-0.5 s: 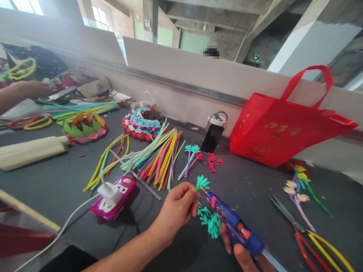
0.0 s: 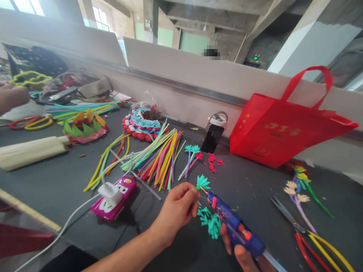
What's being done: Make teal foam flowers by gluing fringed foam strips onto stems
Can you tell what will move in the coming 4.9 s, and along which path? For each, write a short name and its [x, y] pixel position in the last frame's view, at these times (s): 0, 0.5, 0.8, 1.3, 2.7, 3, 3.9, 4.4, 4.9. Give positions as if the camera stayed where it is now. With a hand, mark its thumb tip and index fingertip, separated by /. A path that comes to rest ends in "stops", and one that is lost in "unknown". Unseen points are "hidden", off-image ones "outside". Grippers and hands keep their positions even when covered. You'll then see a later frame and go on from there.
teal flower on green stem: [200, 185] [199, 183] [194, 177] [195, 174] [202, 178] [204, 184] stops
blue hot glue gun: [235, 226] [241, 232] [247, 229] [250, 253] outside stops
left hand: [199, 188]/[199, 197] [197, 188]/[198, 195] [193, 184]/[194, 189] [194, 182]/[194, 187] [201, 183]/[197, 191] [203, 186]/[200, 196] [203, 190]/[201, 200] [204, 191]/[202, 201] [203, 188]/[200, 199]
right hand: [233, 252]/[220, 235] [240, 265]/[227, 229] [240, 240]/[247, 232] [256, 264]/[256, 250] [218, 187]/[210, 186] [215, 188]/[210, 183] [211, 189]/[210, 190] [212, 188]/[211, 194] [212, 190]/[212, 186]

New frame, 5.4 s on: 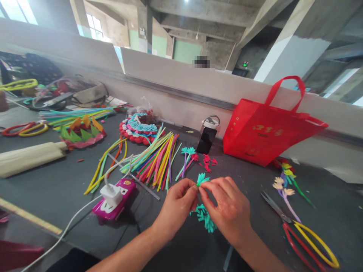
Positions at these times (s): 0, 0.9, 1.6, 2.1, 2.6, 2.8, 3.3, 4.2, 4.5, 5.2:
teal flower on green stem: [201, 181] [193, 174] [191, 172] [192, 173] [196, 178] [199, 181] [202, 185] [201, 186] [202, 186] [202, 179]
small teal petal piece: hidden hidden hidden [196, 196] [208, 193] [212, 186] [207, 186] hidden hidden hidden
left hand: [200, 185]/[196, 197] [191, 179]/[192, 186] [189, 177]/[189, 183] [190, 178]/[190, 185] [194, 180]/[191, 189] [198, 182]/[193, 190] [200, 188]/[197, 195] [200, 189]/[198, 196] [201, 191]/[199, 197] [199, 181]/[196, 190]
right hand: [204, 187]/[203, 191] [208, 220]/[209, 230] [199, 200]/[198, 201] [204, 195]/[200, 198] [212, 193]/[208, 197] [218, 188]/[211, 188] [212, 187]/[209, 182] [209, 187]/[209, 188] [210, 187]/[210, 190] [217, 183]/[217, 182]

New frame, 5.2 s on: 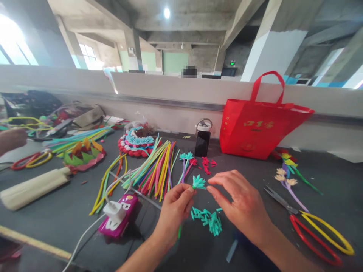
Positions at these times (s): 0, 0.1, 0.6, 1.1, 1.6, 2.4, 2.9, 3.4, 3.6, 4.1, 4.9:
teal flower on green stem: [197, 184] [197, 184] [202, 186] [203, 189] [194, 180] [196, 181] [199, 183] [197, 181] [197, 182] [201, 185] [201, 185]
left hand: [195, 186]/[194, 196] [195, 186]/[195, 195] [201, 189]/[198, 198] [203, 191]/[199, 201] [194, 186]/[194, 193] [195, 188]/[193, 197] [198, 190]/[195, 198] [196, 188]/[193, 195] [197, 188]/[194, 197] [200, 192]/[198, 199] [199, 192]/[198, 196]
right hand: [211, 186]/[210, 185] [211, 186]/[210, 186] [209, 188]/[207, 189] [211, 185]/[209, 193] [217, 179]/[215, 172] [198, 193]/[197, 192] [199, 192]/[199, 194] [210, 189]/[210, 196] [208, 193]/[206, 192] [213, 190]/[211, 196] [226, 182]/[223, 184]

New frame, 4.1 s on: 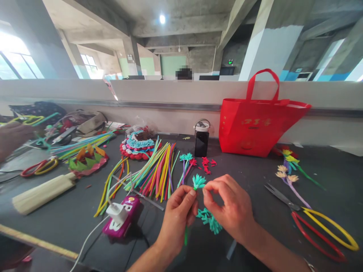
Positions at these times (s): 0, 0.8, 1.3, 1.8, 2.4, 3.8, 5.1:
teal flower on green stem: [197, 184] [198, 184] [199, 185] [198, 186] [191, 181] [191, 182] [225, 241]
left hand: [197, 190]/[195, 198] [196, 190]/[195, 195] [197, 191]/[195, 193] [197, 192]/[195, 193] [191, 186]/[191, 195] [191, 188]/[194, 197] [227, 254]/[223, 266]
right hand: [209, 188]/[207, 194] [220, 180]/[217, 182] [219, 178]/[218, 179] [217, 182]/[218, 190] [229, 168]/[228, 175] [219, 171]/[222, 179] [267, 236]/[250, 225]

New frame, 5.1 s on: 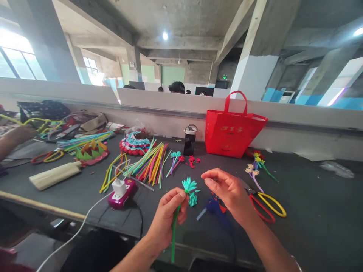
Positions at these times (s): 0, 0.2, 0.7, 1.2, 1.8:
teal flower on green stem: [188, 189] [200, 213] [197, 235] [189, 247] [190, 240]
left hand: [187, 193]/[186, 203] [200, 220]/[200, 231] [196, 248]/[200, 255] [192, 259]/[191, 262] [191, 258]/[192, 255]
right hand: [206, 181]/[203, 181] [216, 204]/[211, 202] [227, 244]/[219, 238] [207, 262]/[200, 251] outside

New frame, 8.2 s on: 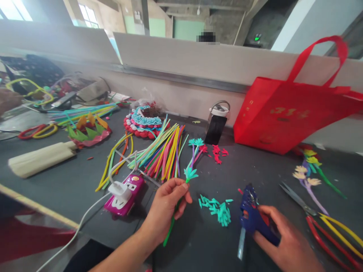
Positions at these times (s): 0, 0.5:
blue hot glue gun: [251, 214] [259, 222]
right hand: [255, 226]/[257, 216] [261, 234]/[267, 224]

